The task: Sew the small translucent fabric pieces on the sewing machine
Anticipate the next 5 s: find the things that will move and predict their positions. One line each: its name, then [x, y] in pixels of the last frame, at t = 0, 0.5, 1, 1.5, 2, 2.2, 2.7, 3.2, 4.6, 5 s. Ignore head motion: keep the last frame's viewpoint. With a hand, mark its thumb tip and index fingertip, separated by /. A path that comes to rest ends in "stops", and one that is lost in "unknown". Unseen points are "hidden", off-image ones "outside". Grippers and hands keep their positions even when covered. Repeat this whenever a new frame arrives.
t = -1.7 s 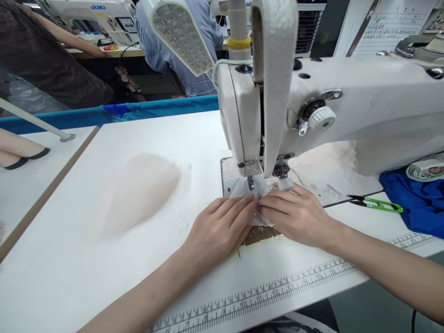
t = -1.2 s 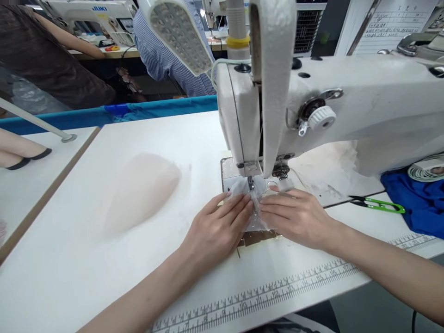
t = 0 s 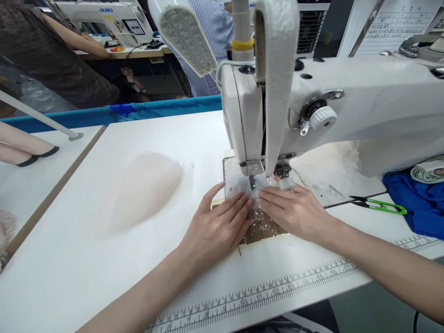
translucent pale pink fabric piece: [255, 195] [254, 191] [254, 189] [253, 188] [246, 224] [247, 226] [247, 220] [249, 222] [248, 228] [248, 230]
left hand: [249, 214]/[257, 200] [251, 212]/[256, 196] [252, 206]/[255, 188] [249, 204]/[249, 189] [239, 209]/[233, 211] [244, 208]/[241, 215] [254, 218]/[251, 210] [250, 216]/[247, 219] [253, 216]/[250, 223] [258, 220]/[252, 228]
right hand: [270, 204]/[259, 202] [261, 207]/[258, 196] [261, 201]/[258, 190] [273, 192]/[265, 190] [261, 207]/[264, 197] [259, 217]/[264, 218] [263, 224]/[261, 216] [262, 211]/[263, 209] [260, 221]/[257, 218] [262, 220]/[256, 223]

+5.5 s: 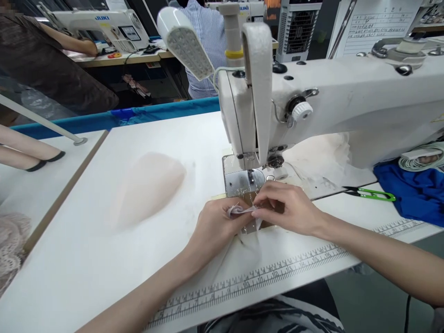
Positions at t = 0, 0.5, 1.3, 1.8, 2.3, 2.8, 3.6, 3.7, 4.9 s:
translucent pale pink fabric piece: [247, 218] [249, 217] [250, 201] [250, 200] [252, 199] [252, 199] [253, 194] [252, 194] [250, 189]
left hand: [257, 209]/[251, 220] [255, 208]/[250, 216] [254, 209]/[257, 197] [253, 201]/[256, 189] [254, 200]/[258, 189] [254, 202]/[258, 189] [254, 200]/[260, 188] [254, 200]/[260, 188] [239, 191]/[252, 192]
right hand: [255, 210]/[256, 208] [255, 204]/[257, 210] [265, 189]/[256, 189] [271, 192]/[259, 187] [270, 191]/[260, 186] [270, 191]/[261, 188] [269, 192]/[261, 187] [270, 191]/[260, 186] [262, 190]/[258, 191]

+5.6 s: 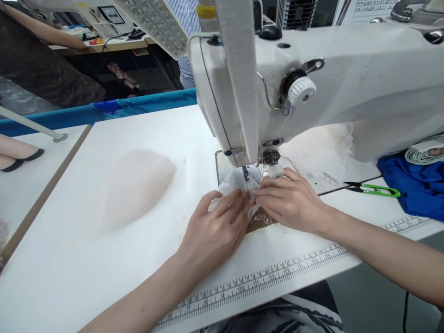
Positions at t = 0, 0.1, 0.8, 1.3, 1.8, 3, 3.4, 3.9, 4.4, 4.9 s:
translucent pale pink fabric piece: [243, 189] [243, 189] [242, 183] [239, 180] [241, 179] [244, 206] [246, 190] [250, 185] [248, 185] [246, 181]
left hand: [248, 214]/[253, 205] [247, 214]/[254, 205] [244, 199]/[252, 189] [240, 204]/[253, 192] [241, 200]/[252, 189] [232, 195]/[243, 187] [225, 193]/[244, 185] [236, 204]/[252, 189] [236, 204]/[252, 190] [235, 203]/[249, 185]
right hand: [263, 196]/[261, 204] [262, 196]/[260, 203] [259, 184]/[255, 187] [267, 189]/[253, 186] [266, 188]/[252, 183] [258, 201]/[243, 198] [252, 203]/[253, 195] [265, 190]/[255, 177] [266, 188]/[254, 176] [262, 191]/[254, 192]

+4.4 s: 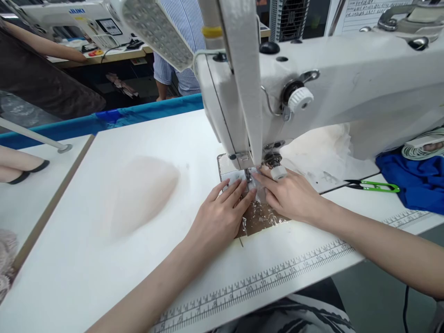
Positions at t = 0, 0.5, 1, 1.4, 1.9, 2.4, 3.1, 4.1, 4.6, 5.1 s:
translucent pale pink fabric piece: [251, 187] [249, 182] [250, 184] [249, 182] [248, 182] [250, 179] [255, 188] [210, 278] [124, 182] [144, 190]
left hand: [240, 205]/[255, 191] [240, 205]/[252, 187] [242, 206]/[253, 192] [242, 204]/[253, 189] [241, 201]/[252, 186] [239, 193]/[248, 179] [246, 204]/[252, 188] [166, 298]/[172, 291] [67, 166]/[98, 168] [96, 175]/[108, 165]
right hand: [268, 189]/[256, 178] [265, 192]/[257, 194] [264, 193]/[256, 197] [266, 191]/[258, 195] [259, 198]/[257, 194] [257, 196]/[254, 188] [261, 201]/[255, 201] [193, 289]/[180, 291] [136, 187]/[116, 161] [181, 190]/[164, 166]

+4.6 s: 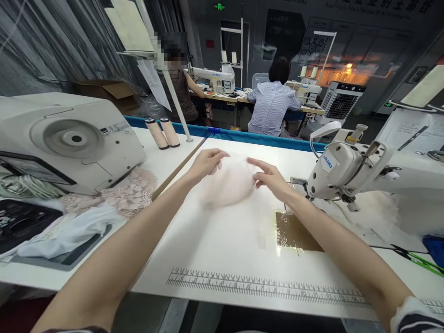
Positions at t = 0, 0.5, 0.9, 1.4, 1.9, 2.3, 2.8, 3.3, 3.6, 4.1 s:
translucent pale pink fabric piece: [234, 172] [233, 181] stops
translucent pale pink fabric piece: hidden hidden hidden hidden hidden [359, 203] [360, 254] [327, 251] [324, 241] [314, 238]
left hand: [227, 154]/[229, 159] [227, 163]/[228, 160] [251, 214]/[255, 189] [351, 244]/[359, 242] [353, 242]/[363, 241] [353, 239]/[357, 232] [355, 230]/[340, 235] [335, 229]/[319, 234] [322, 222]/[314, 226] [311, 222]/[310, 224]
right hand: [254, 178]/[246, 160] [263, 191]/[255, 172] [345, 228]/[327, 219] [367, 199]/[352, 190] [359, 199]/[349, 193] [359, 197]/[352, 197] [362, 226]/[360, 238] [339, 234]/[334, 241] [327, 225]/[326, 228] [321, 224]/[315, 221]

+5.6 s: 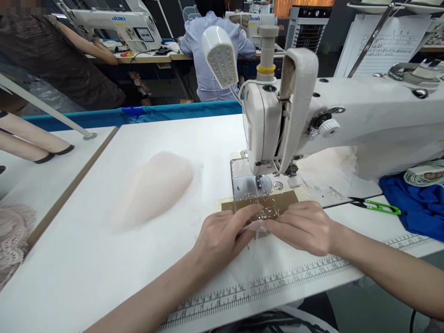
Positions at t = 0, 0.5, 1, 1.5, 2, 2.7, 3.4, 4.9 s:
translucent pale pink fabric piece: [257, 240] [261, 230] [266, 221] [267, 216] [267, 215] [267, 213] [264, 212] [265, 207]
left hand: [257, 225]/[261, 217] [255, 217]/[255, 208] [262, 221]/[267, 210] [260, 211]/[266, 194] [263, 210]/[266, 192] [262, 209]/[266, 192] [259, 229]/[258, 218] [264, 224]/[272, 220]
right hand: [275, 227]/[262, 234] [265, 207]/[264, 213] [269, 195]/[269, 200] [271, 196]/[268, 189] [272, 193]/[269, 187] [274, 191]/[268, 184] [290, 232]/[289, 237] [282, 215]/[283, 224]

